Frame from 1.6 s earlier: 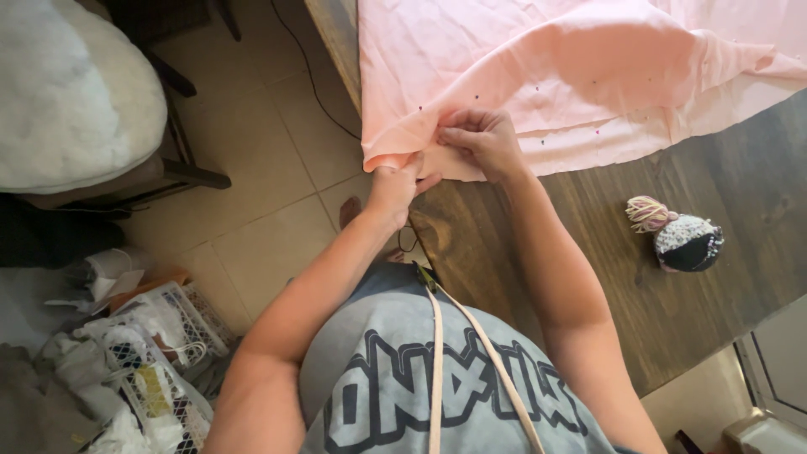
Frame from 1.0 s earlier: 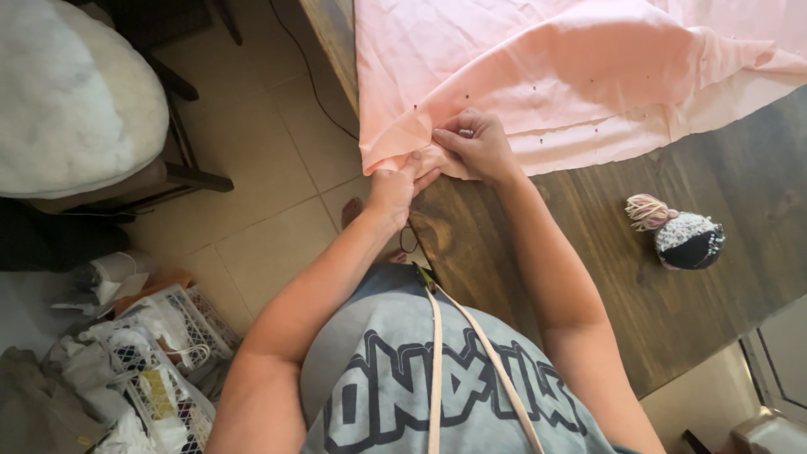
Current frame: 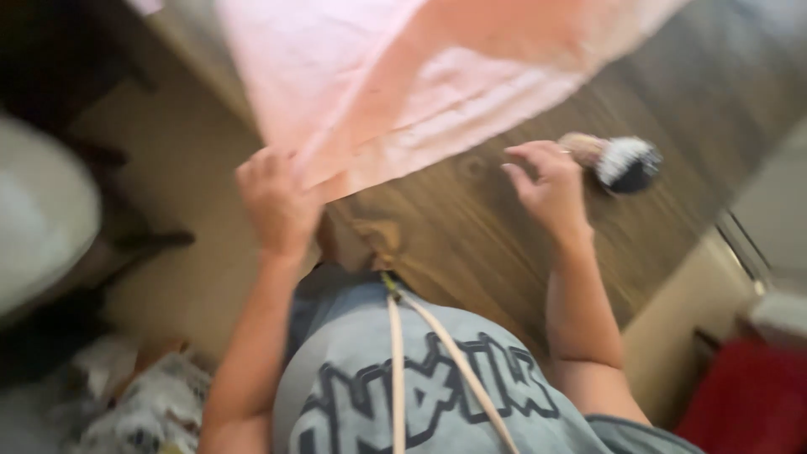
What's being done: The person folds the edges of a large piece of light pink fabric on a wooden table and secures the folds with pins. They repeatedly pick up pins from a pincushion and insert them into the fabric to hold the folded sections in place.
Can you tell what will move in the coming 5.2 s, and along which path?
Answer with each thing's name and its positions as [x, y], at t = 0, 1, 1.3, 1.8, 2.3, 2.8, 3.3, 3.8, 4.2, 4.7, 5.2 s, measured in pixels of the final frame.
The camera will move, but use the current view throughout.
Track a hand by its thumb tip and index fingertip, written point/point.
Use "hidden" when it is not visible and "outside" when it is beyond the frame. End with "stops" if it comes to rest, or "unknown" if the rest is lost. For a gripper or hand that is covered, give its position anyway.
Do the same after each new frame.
light pink fabric: [403, 76] [429, 72] [434, 68] [417, 57] [415, 61] [420, 62] [420, 59] [419, 59] [414, 59] [417, 55] [419, 54]
left hand: [310, 181]/[286, 157] [295, 177]/[278, 161] [282, 165]/[283, 165] [293, 169]/[288, 170] [290, 179]/[284, 167] [305, 167]/[288, 168] [312, 168]/[286, 160] [318, 175]/[270, 154] [321, 180]/[257, 155] [323, 179]/[269, 164] [325, 179]/[287, 164]
right hand: [510, 164]/[510, 153] [660, 150]/[666, 158] [329, 213]/[331, 209] [305, 152]/[313, 144] [308, 150]/[315, 145] [304, 157]/[310, 151] [296, 160]/[301, 148] [301, 163]/[306, 159] [305, 172]/[305, 163] [301, 160]/[306, 156] [299, 158]/[303, 148]

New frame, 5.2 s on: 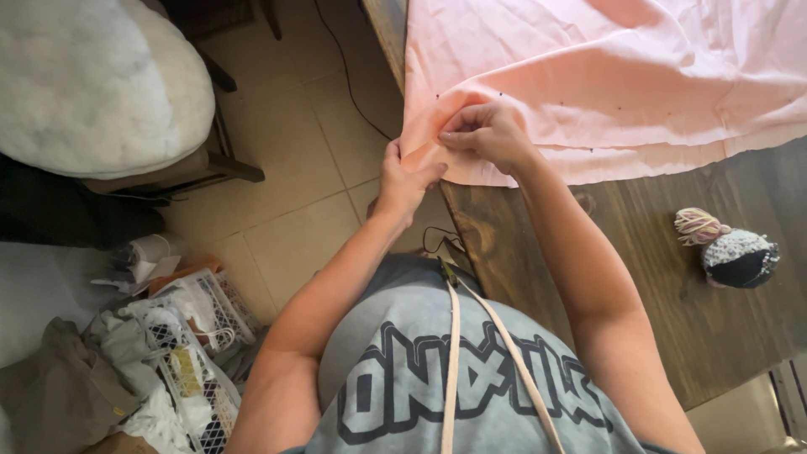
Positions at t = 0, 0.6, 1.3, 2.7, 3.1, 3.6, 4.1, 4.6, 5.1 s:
light pink fabric: [593, 86] [596, 88] [548, 80] [721, 164] [721, 164] outside outside outside outside
black and white tasseled pincushion: [738, 259] [738, 259] [738, 259] [791, 267] outside stops
left hand: [444, 166]/[413, 141] [440, 169]/[410, 143] [427, 165]/[391, 137] [802, 301]/[797, 240] outside [745, 98]/[736, 104] unknown
right hand: [438, 139]/[443, 132] [442, 153]/[441, 141] [557, 275]/[561, 272] outside outside outside outside outside outside

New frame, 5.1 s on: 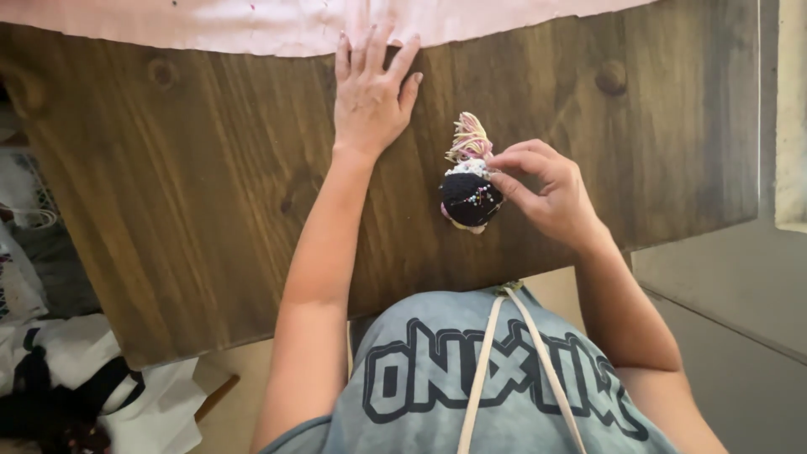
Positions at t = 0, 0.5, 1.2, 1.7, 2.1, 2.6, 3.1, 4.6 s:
light pink fabric: [340, 20] [340, 20] [340, 20] outside outside outside outside outside
sewing pin: hidden hidden [429, 3] outside outside outside outside hidden
left hand: [418, 72]/[416, 37] [460, 73]/[434, 14] [464, 77]/[430, 11] [428, 9]/outside [447, 23]/outside [446, 25]/outside [438, 23]/outside [461, 73]/[468, 31]
right hand: [494, 177]/[490, 163] [505, 142]/[502, 143] outside outside outside outside outside [499, 173]/[502, 150]

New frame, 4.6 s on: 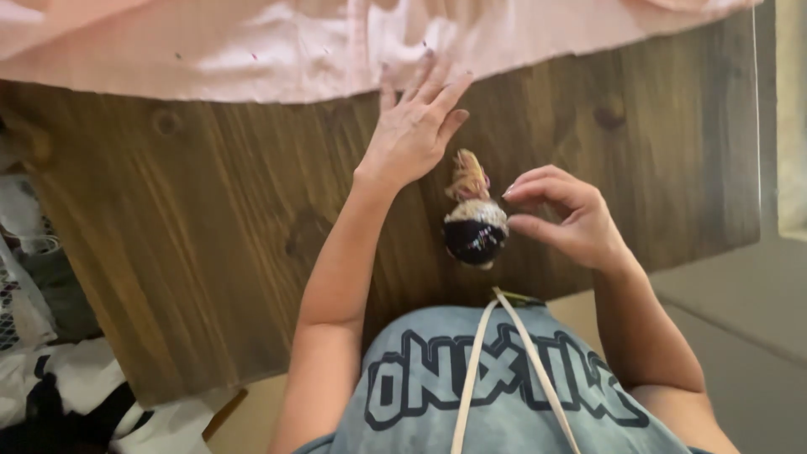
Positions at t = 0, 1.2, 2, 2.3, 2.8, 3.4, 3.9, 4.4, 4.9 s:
sewing pin: hidden [527, 1] [511, 9] [519, 4] [520, 5] [514, 18] [517, 22] hidden hidden
left hand: [465, 118]/[471, 77] [570, 110]/[540, 44] [567, 107]/[538, 32] [567, 108]/[538, 35] [567, 109]/[538, 39] [567, 104]/[525, 42] [564, 104]/[533, 39] [565, 96]/[536, 47] [567, 158]/[569, 102]
right hand: [505, 219]/[508, 196] outside [514, 3]/outside outside [518, 2]/outside [517, 17]/[515, 10] [517, 17]/[515, 10] [550, 161]/[551, 123] [541, 269]/[577, 233]

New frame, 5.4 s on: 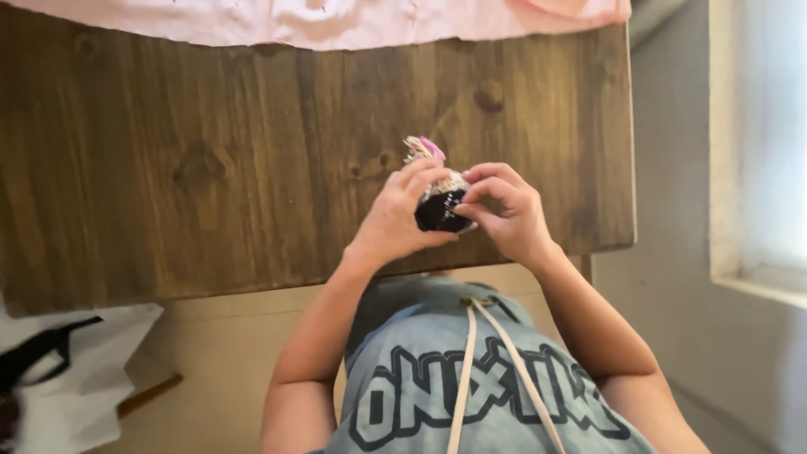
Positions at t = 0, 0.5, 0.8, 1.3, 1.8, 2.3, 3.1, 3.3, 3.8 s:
light pink fabric: [340, 20] [340, 20] outside outside outside outside outside outside outside
black and white tasseled pincushion: [443, 204] [478, 198] stops
sewing pin: [455, 208] [495, 58] outside outside outside outside hidden hidden hidden
left hand: [455, 242]/[448, 173] [495, 62]/outside [506, 65]/outside [517, 62]/outside [518, 62]/outside [518, 62]/[492, 5] [524, 54]/outside [518, 59]/outside [500, 39]/[482, 41]
right hand: [456, 207]/[467, 200] [540, 12]/[547, 24] outside outside outside outside outside outside [495, 205]/[507, 172]

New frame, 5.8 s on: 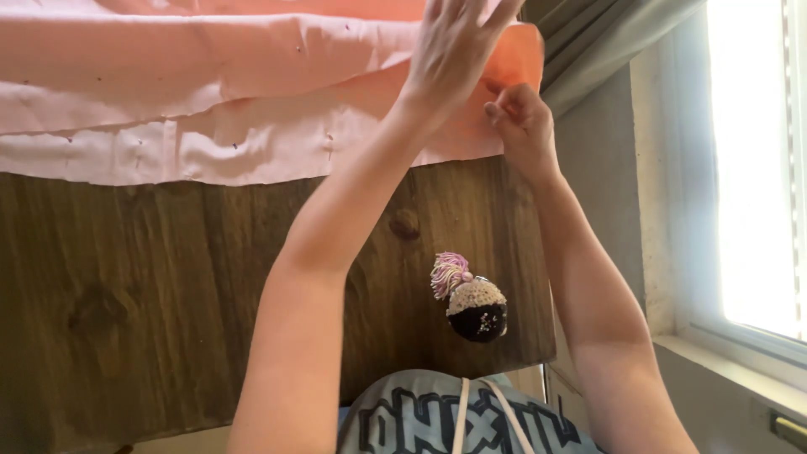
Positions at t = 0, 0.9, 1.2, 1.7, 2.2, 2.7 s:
right hand: [490, 106]/[500, 113] [457, 106]/[473, 109] [458, 110]/[469, 109] [461, 120]/[469, 117] [510, 140]/[512, 135] [499, 331]/[504, 314]

